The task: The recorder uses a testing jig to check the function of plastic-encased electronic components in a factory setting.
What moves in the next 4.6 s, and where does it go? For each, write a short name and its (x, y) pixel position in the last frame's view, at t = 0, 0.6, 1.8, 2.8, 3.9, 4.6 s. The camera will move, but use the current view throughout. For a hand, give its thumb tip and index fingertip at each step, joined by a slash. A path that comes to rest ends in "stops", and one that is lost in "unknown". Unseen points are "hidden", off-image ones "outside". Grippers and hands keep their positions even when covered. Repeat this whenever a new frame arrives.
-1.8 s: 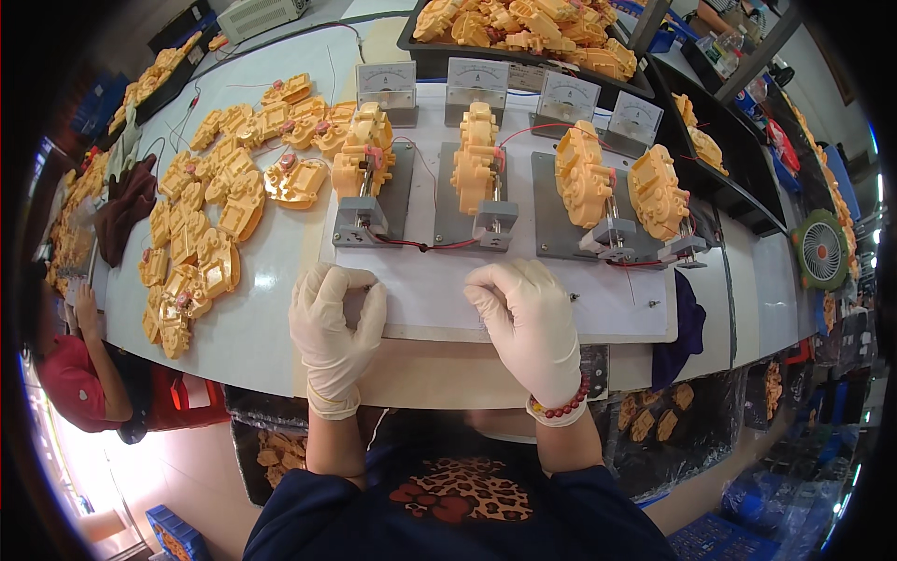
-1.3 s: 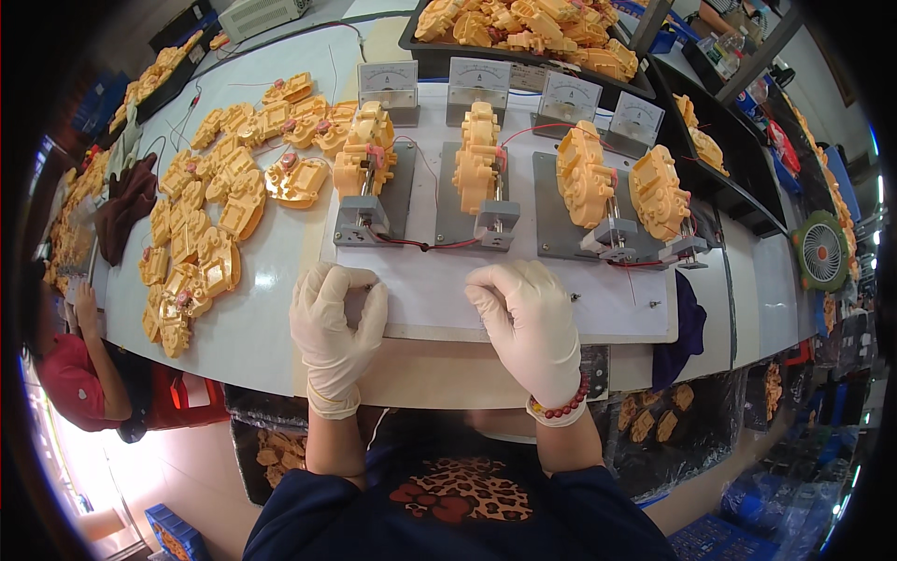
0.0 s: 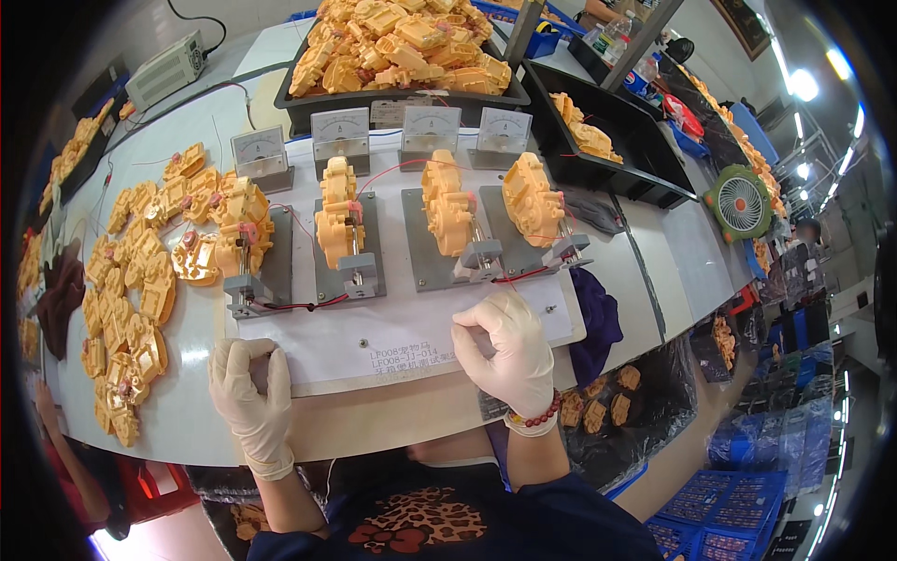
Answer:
right hand: (460, 328)/(463, 323) (465, 330)/(466, 319) (462, 321)/(465, 311) (548, 308)/(557, 289) (460, 323)/(473, 298) (463, 327)/(465, 317)

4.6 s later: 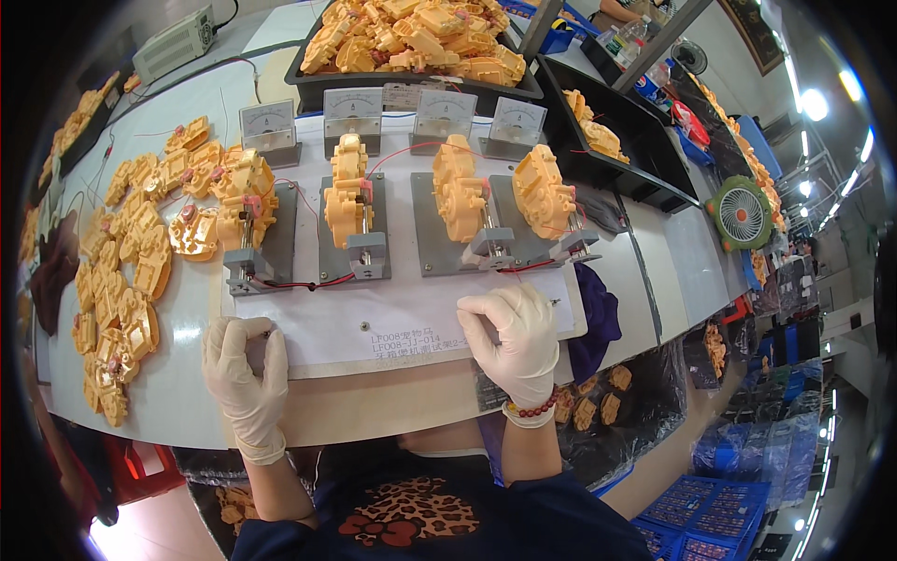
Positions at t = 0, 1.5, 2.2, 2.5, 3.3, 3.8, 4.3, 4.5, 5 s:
right hand: (463, 314)/(465, 305) (552, 295)/(555, 288) (550, 297)/(553, 292) (545, 292)/(548, 286) (567, 284)/(575, 276) (579, 286)/(581, 278) (547, 299)/(547, 293) (549, 298)/(548, 291) (549, 299)/(547, 298)

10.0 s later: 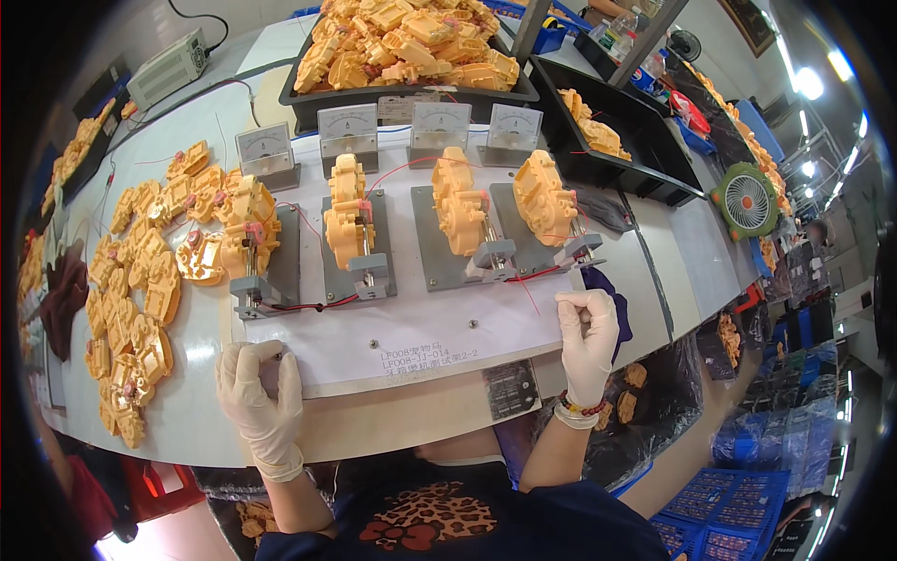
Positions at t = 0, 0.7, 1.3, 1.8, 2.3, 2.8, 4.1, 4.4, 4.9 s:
yellow plastic gearbox: (544, 198) (544, 198) (605, 118) hidden hidden hidden hidden hidden hidden
yellow plastic gearbox: (346, 212) (346, 212) (346, 212) (346, 212) (346, 212) (344, 180) hidden hidden hidden
yellow plastic gearbox: (251, 226) (251, 226) (251, 226) (251, 226) (251, 226) (251, 226) (251, 226) (253, 230) (631, 296)
left hand: (282, 359)/(275, 353) (360, 309)/(366, 253) (662, 178)/(635, 151) (585, 446)/(582, 442) (403, 362)/(402, 350) (387, 207)/(370, 183) outside/(473, 489) (225, 207)/(237, 193) (617, 363)/(619, 324)
right hand: (558, 303)/(560, 300) (538, 277)/(578, 236) (552, 269)/(594, 232) (572, 369)/(594, 357) (528, 363)/(534, 334) (351, 336)/(357, 275) (375, 404)/(376, 335) (249, 358)/(245, 282) (255, 369)/(242, 301)

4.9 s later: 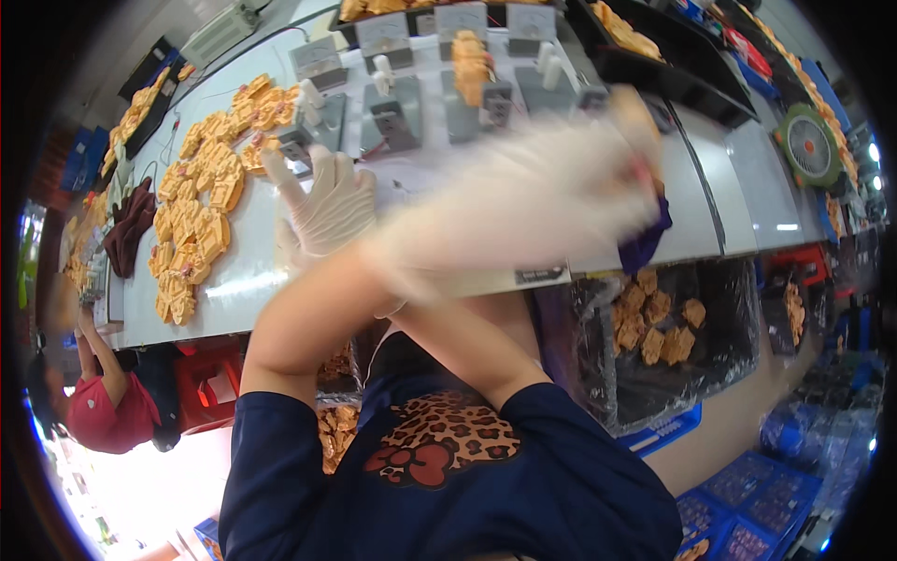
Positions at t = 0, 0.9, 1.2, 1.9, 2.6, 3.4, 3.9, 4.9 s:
left hand: (624, 203)/(628, 170) (267, 198)/(277, 185) (307, 193)/(311, 183) (323, 191)/(321, 183) stops
right hand: (287, 226)/(276, 156) (488, 174)/(487, 161) (490, 188)/(489, 169) (507, 183)/(509, 164) (505, 176)/(518, 153) (507, 175)/(519, 155) (507, 174)/(518, 156) (486, 180)/(488, 164)

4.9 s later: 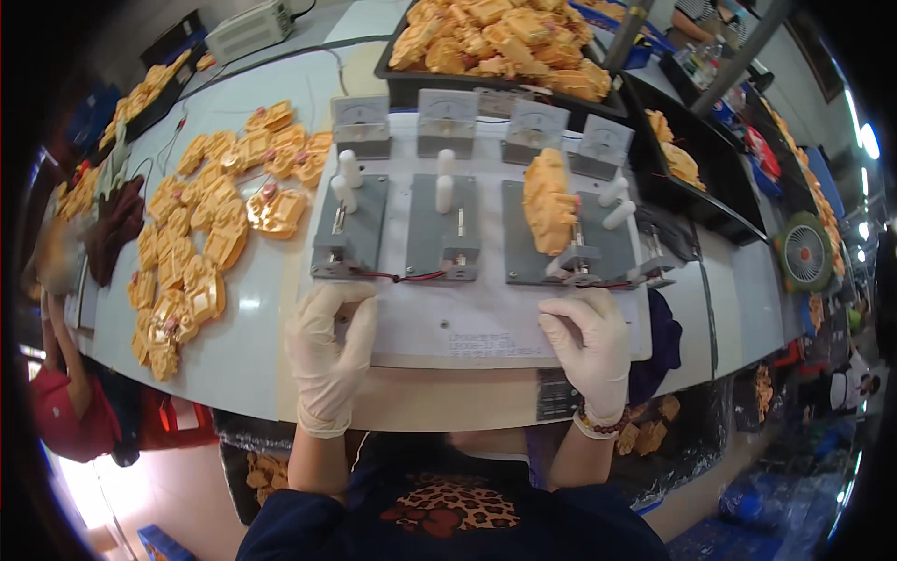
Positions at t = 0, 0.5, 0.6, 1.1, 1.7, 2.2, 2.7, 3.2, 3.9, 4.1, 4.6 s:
yellow plastic gearbox: (549, 201) (549, 201) (549, 201) (549, 201) (549, 201) (549, 201) (332, 444) (278, 503) hidden hidden hidden
yellow plastic gearbox: (276, 210) (276, 210) (276, 210) (276, 210) (276, 210) (276, 210) (276, 210) (276, 210) (276, 210) (309, 199) (249, 173)
left hand: (370, 301)/(372, 292) (368, 296)/(369, 286) (368, 294)/(369, 285) (369, 295)/(370, 285) (369, 296)/(370, 288) (501, 247)/(506, 213) (466, 153)/(420, 130) (275, 504)/(266, 494) (278, 199)/(265, 168) (307, 201)/(291, 166) (231, 151)/(266, 162)
right hand: (543, 322)/(549, 306) (542, 321)/(550, 306) (544, 320)/(551, 309) (545, 323)/(551, 316) (548, 324)/(551, 317) (547, 304)/(579, 253) (571, 294)/(603, 243) (642, 379)/(651, 314) (367, 337)/(376, 247) (345, 331)/(354, 238) (346, 354)/(334, 268)

